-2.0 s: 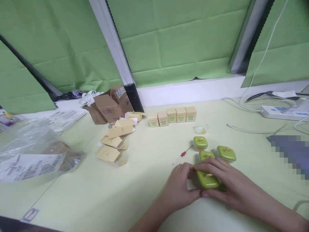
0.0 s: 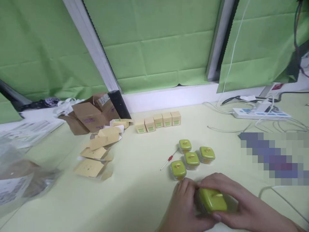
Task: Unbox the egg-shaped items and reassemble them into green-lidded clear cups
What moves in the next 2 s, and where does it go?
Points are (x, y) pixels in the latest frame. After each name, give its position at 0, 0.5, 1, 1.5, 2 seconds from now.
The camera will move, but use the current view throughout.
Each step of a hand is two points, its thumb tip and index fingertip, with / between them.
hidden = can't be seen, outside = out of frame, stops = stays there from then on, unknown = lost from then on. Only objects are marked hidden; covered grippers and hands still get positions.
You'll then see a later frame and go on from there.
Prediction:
green lid with white egg-shaped item: (213, 199) (213, 202) (212, 197) (215, 188) (210, 198)
left hand: (219, 224)/(204, 194) (221, 224)/(205, 194) (222, 221)/(204, 192) (216, 223)/(205, 191) (215, 213)/(205, 193)
right hand: (214, 214)/(198, 188) (217, 212)/(200, 191) (213, 206)/(198, 185) (213, 186)/(202, 175) (213, 210)/(198, 185)

